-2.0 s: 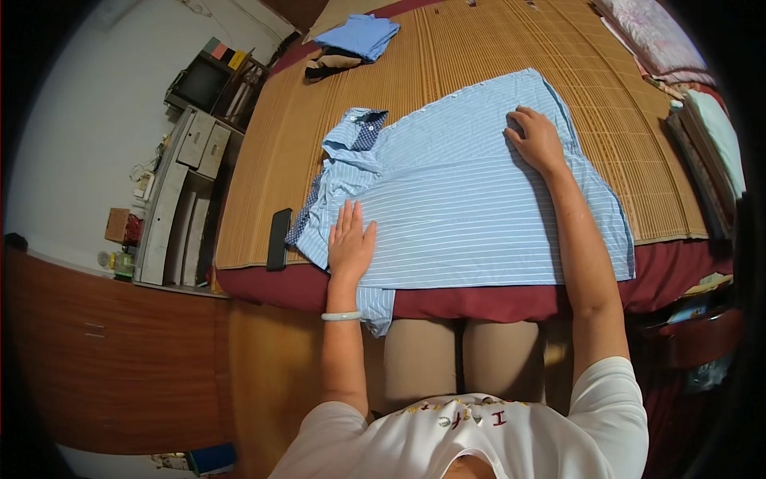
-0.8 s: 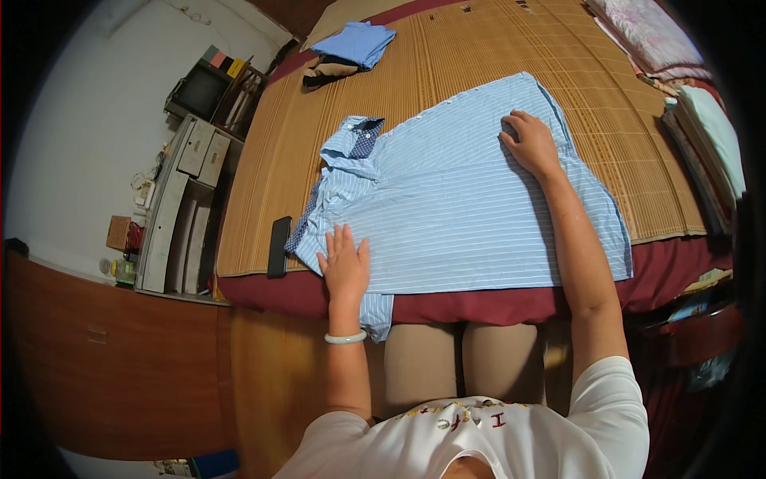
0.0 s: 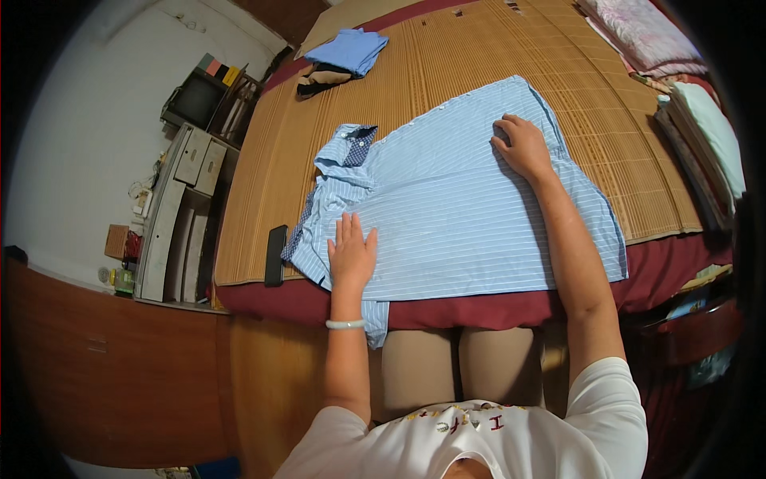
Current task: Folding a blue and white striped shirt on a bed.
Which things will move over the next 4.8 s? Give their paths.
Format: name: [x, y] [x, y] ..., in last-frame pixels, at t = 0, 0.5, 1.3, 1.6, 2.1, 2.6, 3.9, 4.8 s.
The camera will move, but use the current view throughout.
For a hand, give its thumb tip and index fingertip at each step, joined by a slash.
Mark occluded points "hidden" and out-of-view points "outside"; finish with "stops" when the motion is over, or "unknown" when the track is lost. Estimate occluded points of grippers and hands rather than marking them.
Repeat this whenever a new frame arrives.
left hand: [372, 231]/[352, 215] [395, 228]/[375, 207] [489, 252]/[476, 213] [360, 249]/[342, 231] [489, 260]/[474, 219] [406, 219]/[388, 193] [367, 229]/[347, 209] [360, 248]/[342, 228]

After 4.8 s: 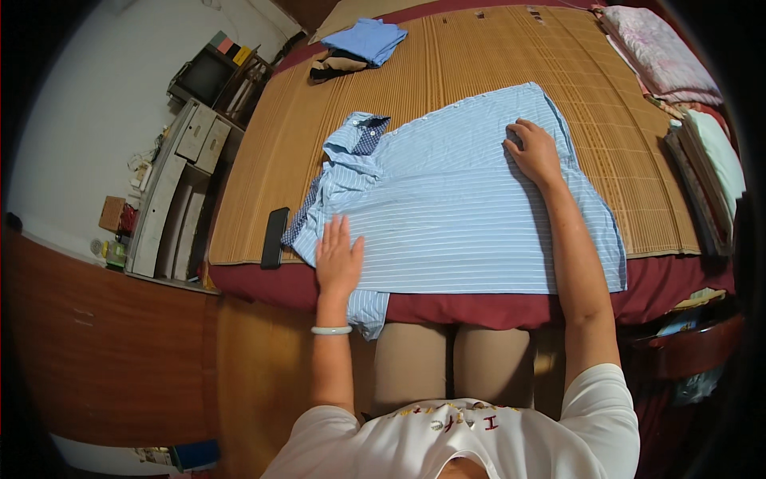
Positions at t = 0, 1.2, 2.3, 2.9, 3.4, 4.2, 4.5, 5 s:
left hand: [360, 239]/[343, 217] [408, 159]/[390, 140] [437, 165]/[423, 142] [453, 171]/[444, 146] unknown
right hand: [508, 141]/[512, 126] [508, 142]/[510, 129] [520, 144]/[539, 124] [469, 170]/[467, 143] [523, 140]/[538, 120] [500, 153]/[506, 133] [473, 184]/[474, 149] [474, 194]/[479, 144]

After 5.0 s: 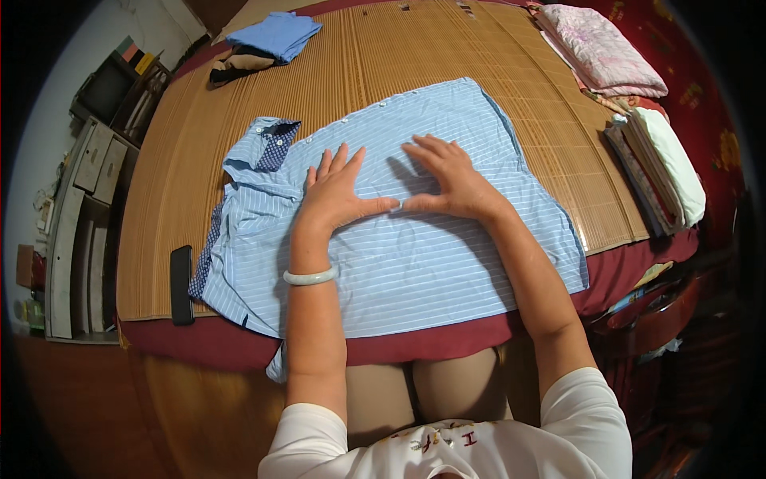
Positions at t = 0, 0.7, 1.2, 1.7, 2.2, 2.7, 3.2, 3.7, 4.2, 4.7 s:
left hand: [390, 209]/[359, 152] [383, 223]/[354, 158] [357, 183]/[332, 152] [377, 180]/[367, 152] [336, 172]/[319, 150] [355, 174]/[341, 149] [372, 180]/[363, 152] [355, 173]/[339, 148] [341, 172]/[317, 150] [382, 180]/[365, 151]
right hand: [411, 206]/[413, 147] [420, 220]/[411, 154] [449, 151]/[465, 126] [408, 177]/[403, 147] [457, 139]/[474, 119] [448, 137]/[462, 115] [408, 163]/[407, 133] [425, 144]/[435, 119] [460, 140]/[478, 120] [425, 161]/[429, 133]

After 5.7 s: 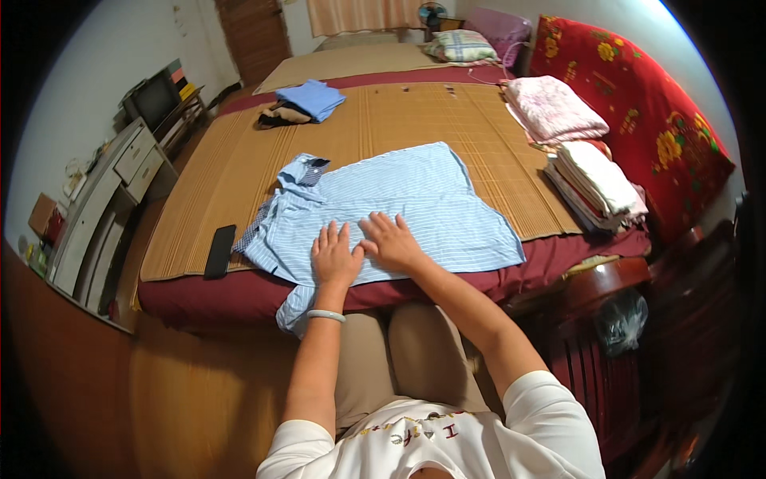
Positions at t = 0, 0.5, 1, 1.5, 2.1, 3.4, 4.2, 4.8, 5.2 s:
blue and white striped shirt: [383, 213] [383, 213] [380, 221] [391, 197] [409, 169] [404, 231] [391, 226] [387, 213] [387, 213]
left hand: [365, 242]/[348, 222] [329, 258]/[308, 238] [291, 269]/[294, 245] [249, 197]/[253, 190] [110, 87]/[120, 95] [291, 170]/[282, 176] [294, 159]/[287, 160] [341, 181]/[323, 170] [331, 179]/[313, 169]
right hand: [371, 237]/[376, 213] [499, 231]/[509, 216] [509, 263]/[505, 247] [538, 172]/[542, 173] [617, 64]/[612, 63] [491, 150]/[499, 155] [491, 140]/[498, 147] [404, 176]/[413, 161] [464, 165]/[476, 156]

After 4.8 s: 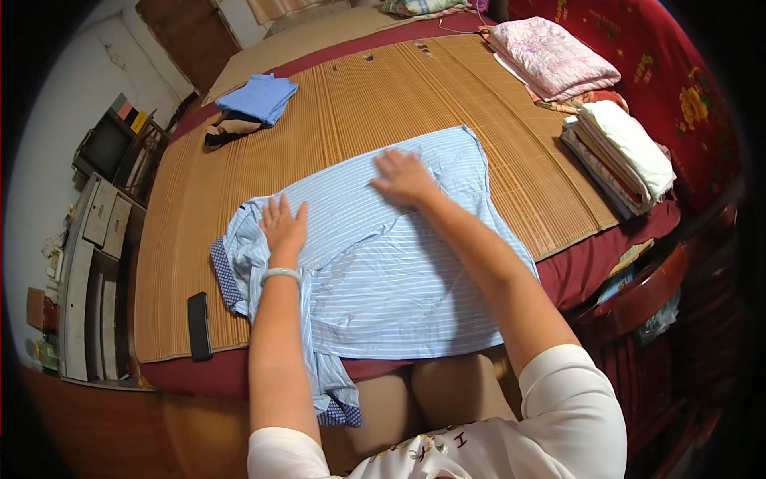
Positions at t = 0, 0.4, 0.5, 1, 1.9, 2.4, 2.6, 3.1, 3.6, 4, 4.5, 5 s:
left hand: [303, 206]/[280, 196] [291, 206]/[269, 198] [289, 208]/[267, 200] [282, 211]/[261, 202] [339, 203]/[317, 188] [328, 204]/[304, 193] [402, 209]/[380, 184] [269, 223]/[250, 215] [297, 225]/[272, 212] [277, 227]/[251, 227] [280, 226]/[258, 210] [276, 224]/[257, 215]
right hand: [375, 181]/[382, 158] [443, 149]/[456, 133] [405, 164]/[413, 149] [402, 169]/[414, 153] [453, 155]/[464, 136] unknown

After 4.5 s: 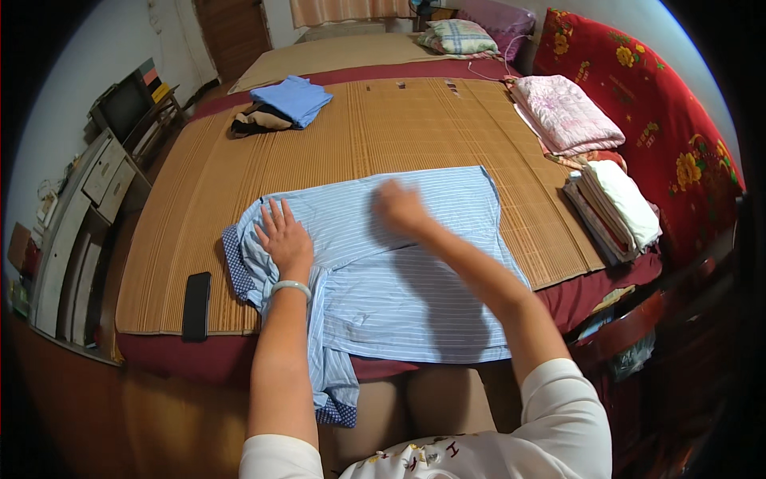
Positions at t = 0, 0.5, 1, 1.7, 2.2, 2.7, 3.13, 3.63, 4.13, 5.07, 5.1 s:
right hand: [382, 206]/[386, 194] [426, 186]/[436, 170] [362, 220]/[366, 199] [462, 194]/[474, 178] [371, 217]/[377, 193] [464, 191]/[475, 176] [467, 192]/[477, 176] unknown

